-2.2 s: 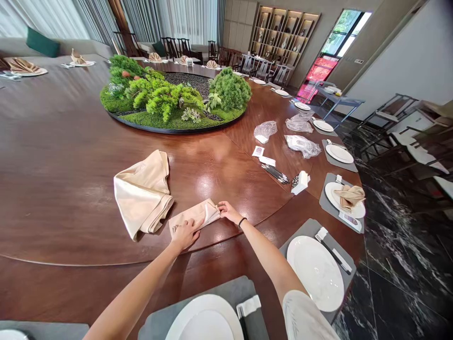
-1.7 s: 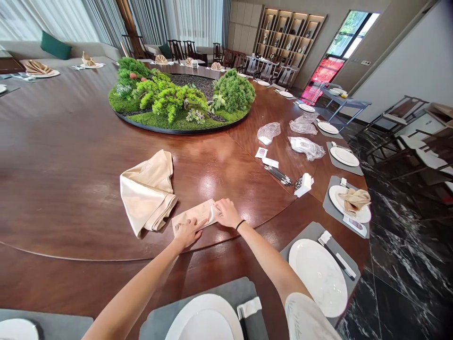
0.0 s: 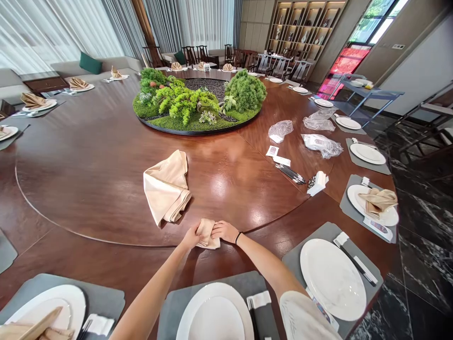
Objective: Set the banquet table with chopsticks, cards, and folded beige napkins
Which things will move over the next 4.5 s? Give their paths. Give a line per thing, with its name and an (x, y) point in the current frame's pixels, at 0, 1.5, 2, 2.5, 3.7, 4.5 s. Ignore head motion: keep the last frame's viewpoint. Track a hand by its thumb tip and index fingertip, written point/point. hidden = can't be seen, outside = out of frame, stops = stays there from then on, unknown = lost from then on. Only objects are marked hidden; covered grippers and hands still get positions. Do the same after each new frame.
beige cloth napkin: (207, 233) (205, 232) (203, 228) (215, 243) (333, 291) (346, 294)
left hand: (205, 236)/(204, 221) (203, 226)/(202, 226) (207, 237)/(205, 240) (220, 249)/(214, 247) (323, 278)/(325, 278) (335, 282)/(332, 280)
right hand: (215, 234)/(212, 239) (207, 221)/(209, 224) (210, 222)/(209, 226) (243, 262)/(242, 256) (340, 309)/(355, 284) (359, 315)/(365, 299)

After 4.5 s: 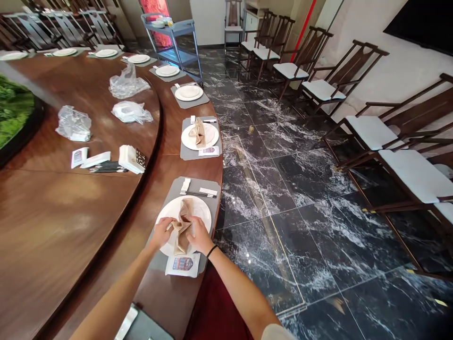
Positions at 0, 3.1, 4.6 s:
beige cloth napkin: (182, 228) hidden outside

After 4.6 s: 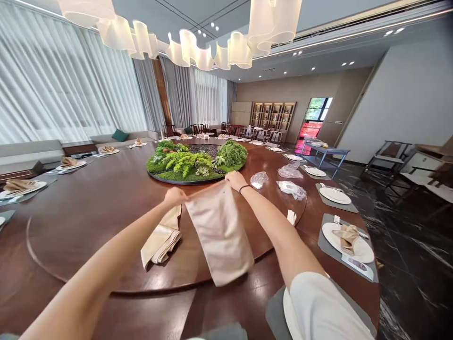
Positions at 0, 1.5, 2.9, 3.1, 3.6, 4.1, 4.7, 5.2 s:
beige cloth napkin: (219, 230) (200, 235) (200, 237) (200, 237) (199, 246) (199, 244) (200, 261) (201, 260)
left hand: (193, 202)/(187, 202) (184, 268)/(189, 262) (193, 266)/(191, 262) (192, 261)/(194, 258) (179, 262)/(180, 263) (195, 266)/(193, 262) (179, 268)/(182, 265) (197, 274)/(197, 267)
right hand: (228, 182)/(227, 185) (224, 255)/(223, 247) (221, 258)/(214, 253) (215, 256)/(212, 252) (221, 252)/(217, 252) (213, 257)/(209, 249) (222, 256)/(219, 254) (215, 262)/(214, 254)

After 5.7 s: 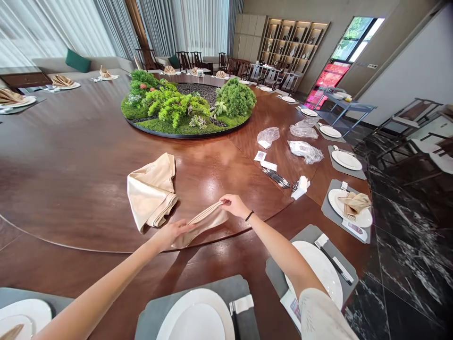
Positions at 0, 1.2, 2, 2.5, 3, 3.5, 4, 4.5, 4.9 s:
beige cloth napkin: (203, 223) (197, 236) (195, 237) (195, 233) (217, 245) (315, 287) stops
left hand: (181, 233)/(195, 229) (195, 240)/(193, 226) (190, 231)/(188, 231) (200, 243)/(198, 247) (223, 248)/(221, 244) (304, 284)/(300, 273) (305, 276)/(305, 276) (306, 273)/(305, 272) (305, 272)/(303, 270)
right hand: (221, 207)/(220, 205) (204, 238)/(202, 241) (196, 232)/(200, 233) (203, 229)/(200, 228) (235, 273)/(240, 259) (327, 301)/(326, 290) (318, 298)/(323, 275) (316, 313)/(324, 295) (318, 320)/(321, 303)

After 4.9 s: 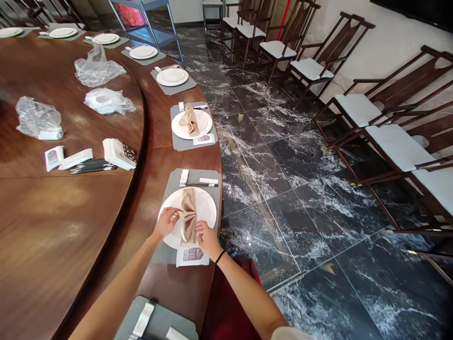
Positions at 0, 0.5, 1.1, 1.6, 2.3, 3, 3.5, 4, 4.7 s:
left hand: (179, 215)/(182, 212) (180, 215)/(183, 211) (181, 215)/(184, 212) (134, 253)/(137, 242) outside unknown
right hand: (201, 236)/(196, 224) (198, 235)/(197, 232) (195, 230)/(197, 232) (204, 237)/(201, 237) outside unknown

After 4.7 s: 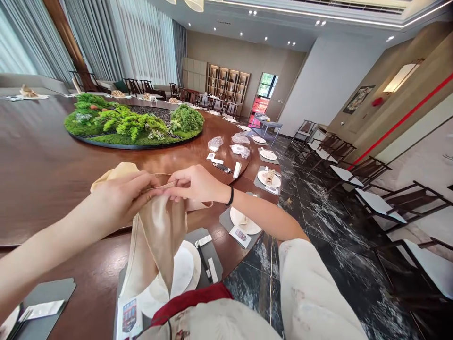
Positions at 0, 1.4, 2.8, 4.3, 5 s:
beige cloth napkin: (157, 241) (173, 204) (176, 193) stops
left hand: (158, 193)/(154, 192) (135, 144)/(133, 144) (160, 200)/(162, 198) (156, 199)/(162, 199) (172, 201)/(171, 198)
right hand: (164, 194)/(168, 194) (181, 139)/(180, 133) (192, 195)/(191, 192) (190, 192)/(187, 194) (193, 194)/(191, 190)

